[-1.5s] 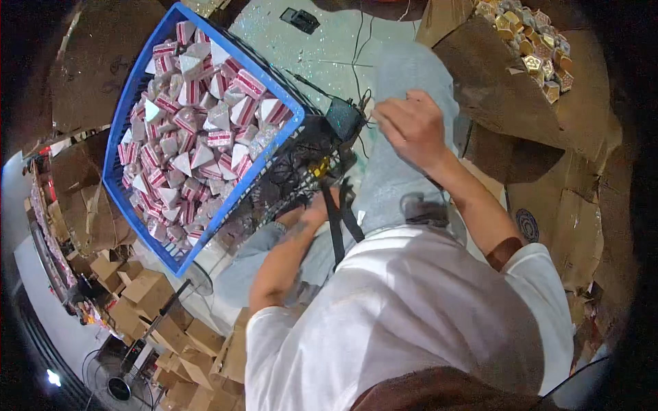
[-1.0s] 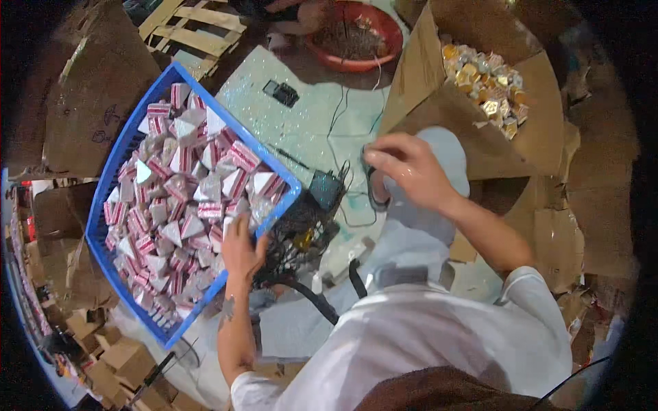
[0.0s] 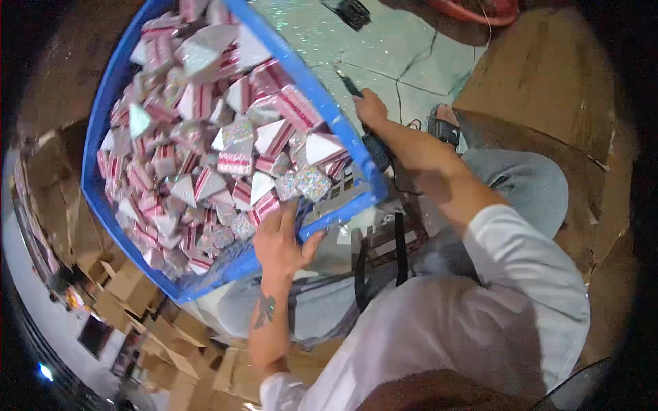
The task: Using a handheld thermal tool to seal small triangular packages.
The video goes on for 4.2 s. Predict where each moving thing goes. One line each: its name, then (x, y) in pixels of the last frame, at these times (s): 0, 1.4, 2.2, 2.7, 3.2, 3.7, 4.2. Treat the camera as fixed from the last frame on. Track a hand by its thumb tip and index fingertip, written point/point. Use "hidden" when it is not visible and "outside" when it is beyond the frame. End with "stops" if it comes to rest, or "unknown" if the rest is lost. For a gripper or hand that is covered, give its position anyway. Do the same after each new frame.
black corded soldering iron: (353, 88) (134, 380) (211, 213) (168, 292) (153, 236) (231, 144) (207, 213)
large open cardboard box: hidden outside (279, 392) (247, 377) (219, 381) stops
pink-striped triangular package: hidden hidden hidden hidden hidden (205, 184) (229, 240)
left hand: (325, 230)/(295, 201) outside (210, 359)/(211, 361) (216, 363)/(215, 368) (253, 138)/(222, 120) (171, 189)/(186, 176) (210, 246)/(205, 219)
right hand: (355, 98)/(362, 98) (118, 375)/(93, 340) (220, 174)/(213, 160) (223, 284)/(187, 211) (195, 215)/(164, 117) (215, 149)/(222, 99) (221, 232)/(204, 204)

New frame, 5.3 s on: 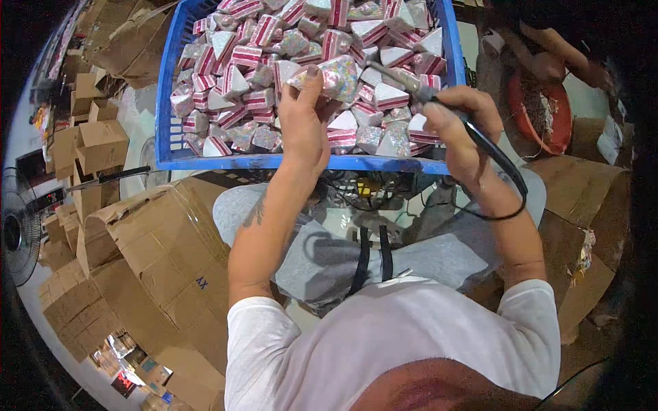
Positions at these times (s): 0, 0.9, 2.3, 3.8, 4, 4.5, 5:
black corded soldering iron: (436, 101) (412, 114) (410, 115) (386, 151) (394, 159) (470, 71) (416, 87)
pink-striped triangular package: (330, 78) (320, 73) (322, 75) (86, 333) (178, 333) hidden hidden
pink-striped triangular package: hidden hidden hidden hidden hidden (388, 93) (343, 88)
left hand: (312, 73)/(318, 70) (315, 74)/(307, 71) (326, 78)/(312, 72) (86, 316)/(83, 327) (143, 222)/(110, 221) (387, 102)/(384, 79) (322, 77)/(336, 68)
right hand: (426, 112)/(436, 88) (402, 125)/(408, 103) (400, 125)/(404, 108) (374, 153)/(372, 135) (377, 167)/(368, 150) (453, 56)/(448, 48) (408, 104)/(406, 69)

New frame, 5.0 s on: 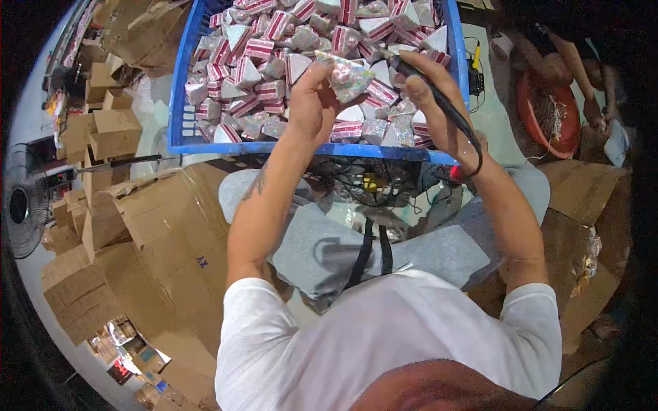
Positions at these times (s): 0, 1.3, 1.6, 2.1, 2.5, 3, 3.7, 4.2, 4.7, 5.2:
black corded soldering iron: (411, 72) (409, 100) (409, 101) (408, 101) (422, 95) (411, 100) (443, 68) (438, 62) (451, 54) (405, 66)
pink-striped triangular package: (347, 76) (338, 65) (339, 65) (339, 65) (341, 64) (343, 66) (116, 192) hidden hidden hidden
pink-striped triangular package: hidden hidden hidden hidden hidden hidden hidden hidden (347, 59) (386, 99)
left hand: (326, 64)/(340, 58) (329, 63)/(324, 49) (332, 64)/(324, 51) (335, 66)/(322, 53) (331, 64)/(326, 54) (333, 64)/(329, 54) (125, 208)/(122, 205) (323, 84)/(324, 66) (340, 49)/(332, 36) (377, 70)/(394, 72)
right hand: (403, 85)/(403, 57) (401, 113)/(402, 89) (400, 112)/(401, 89) (399, 108)/(401, 89) (411, 103)/(414, 84) (400, 108)/(403, 87) (437, 68)/(432, 58) (428, 57)/(422, 52) (443, 48)/(436, 43) (387, 70)/(393, 50)

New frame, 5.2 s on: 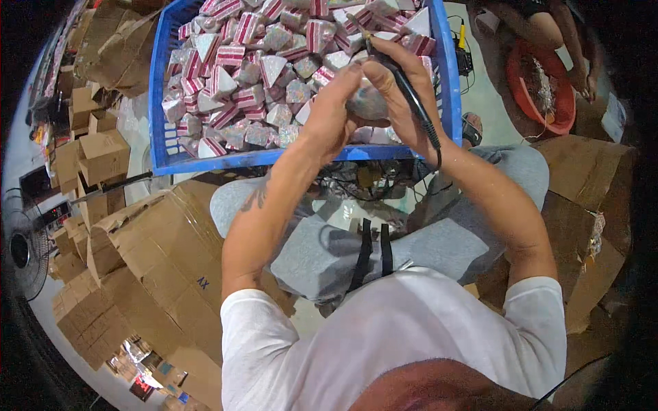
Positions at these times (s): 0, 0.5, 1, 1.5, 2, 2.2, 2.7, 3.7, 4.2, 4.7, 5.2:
black corded soldering iron: (385, 62) (402, 89) (395, 107) (392, 105) (391, 103) (390, 103) (400, 102) (422, 77) (418, 72) (411, 87) (443, 171)
pink-striped triangular package: (368, 100) (320, 74) (312, 69) (312, 70) (313, 69) (315, 69) (316, 72) (309, 74) (173, 336) hidden hidden
pink-striped triangular package: hidden hidden hidden hidden hidden hidden hidden hidden hidden (273, 75) (264, 86)
left hand: (354, 68)/(373, 68) (312, 71)/(307, 58) (309, 67)/(293, 57) (310, 69)/(291, 58) (309, 69)/(292, 58) (313, 71)/(291, 59) (313, 70)/(296, 61) (286, 69)/(290, 62) (163, 198)/(116, 201) (277, 61)/(256, 55) (238, 62)/(259, 62)
right hand: (365, 69)/(369, 44) (395, 99)/(392, 71) (384, 121)/(384, 92) (384, 119)/(384, 91) (382, 115)/(381, 88) (381, 114)/(382, 87) (391, 112)/(393, 87) (419, 77)/(410, 57) (414, 69)/(406, 59) (391, 96)/(383, 81) (437, 184)/(423, 174)

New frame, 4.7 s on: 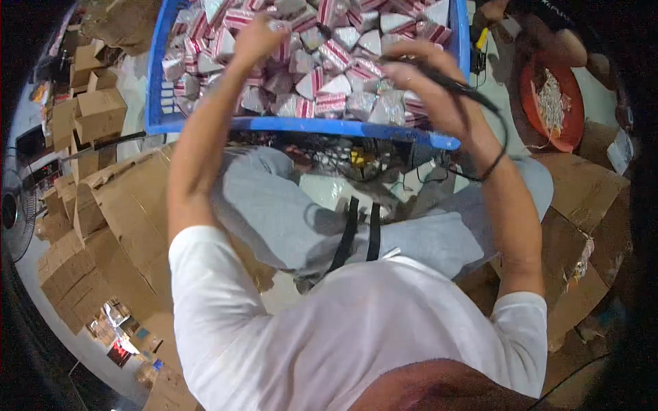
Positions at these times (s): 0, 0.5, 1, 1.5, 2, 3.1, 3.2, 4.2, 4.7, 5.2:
black corded soldering iron: (416, 67) (438, 157) (434, 118) (425, 59) (402, 75) (394, 76) (394, 76) (392, 75) (395, 73) (432, 65)
pink-striped triangular package: (279, 43) (266, 49) (288, 42) (300, 33) (317, 35) (316, 35) (317, 35) (317, 34) (319, 35) (310, 37)
left hand: (284, 29)/(264, 22) (242, 22)/(264, 24) (254, 16)/(279, 9) (268, 25)/(295, 16) (301, 22)/(299, 21) (310, 25)/(290, 22) (312, 25)/(291, 21) (318, 25)/(293, 21) (318, 27)/(293, 22) (291, 22)/(287, 21)
right hand: (395, 72)/(389, 58) (430, 169)/(417, 157) (423, 133)/(412, 110) (426, 74)/(419, 50) (393, 93)/(397, 58) (386, 91)/(389, 63) (386, 90)/(389, 63) (382, 89)/(386, 63) (387, 85)/(392, 60) (425, 74)/(426, 44)

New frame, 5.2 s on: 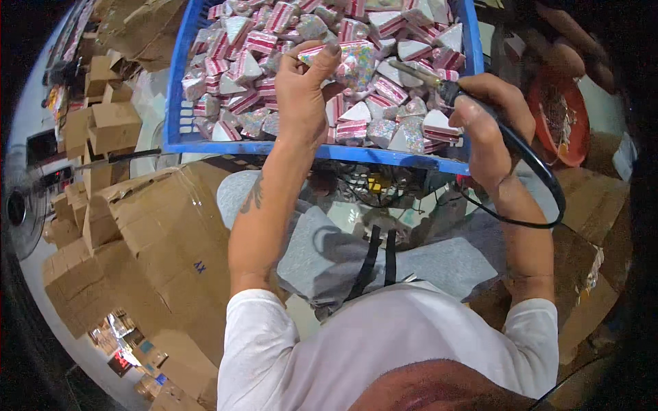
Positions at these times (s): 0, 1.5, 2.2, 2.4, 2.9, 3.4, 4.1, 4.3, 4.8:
black corded soldering iron: (466, 101) (448, 69) (434, 70) (430, 70) (462, 61) (456, 70) (443, 67) (444, 71) (448, 67)
pink-striped triangular package: hidden (389, 83) (401, 88) (395, 102) (383, 78) (380, 69) (399, 92) (397, 87) (396, 75)
left hand: (329, 47)/(321, 46) (382, 98)/(378, 49) (383, 70)/(396, 73) (391, 91)/(405, 77) (365, 64)/(374, 62) (359, 68)/(360, 46) (387, 72)/(390, 72) (408, 92)/(398, 67) (391, 95)/(377, 59)
right hand: (460, 110)/(460, 79) (429, 58)/(428, 48) (388, 112)/(416, 64) (403, 121)/(418, 59) (459, 84)/(448, 46) (460, 90)/(456, 49) (411, 88)/(426, 49) (408, 85)/(432, 52) (416, 76)/(428, 51)

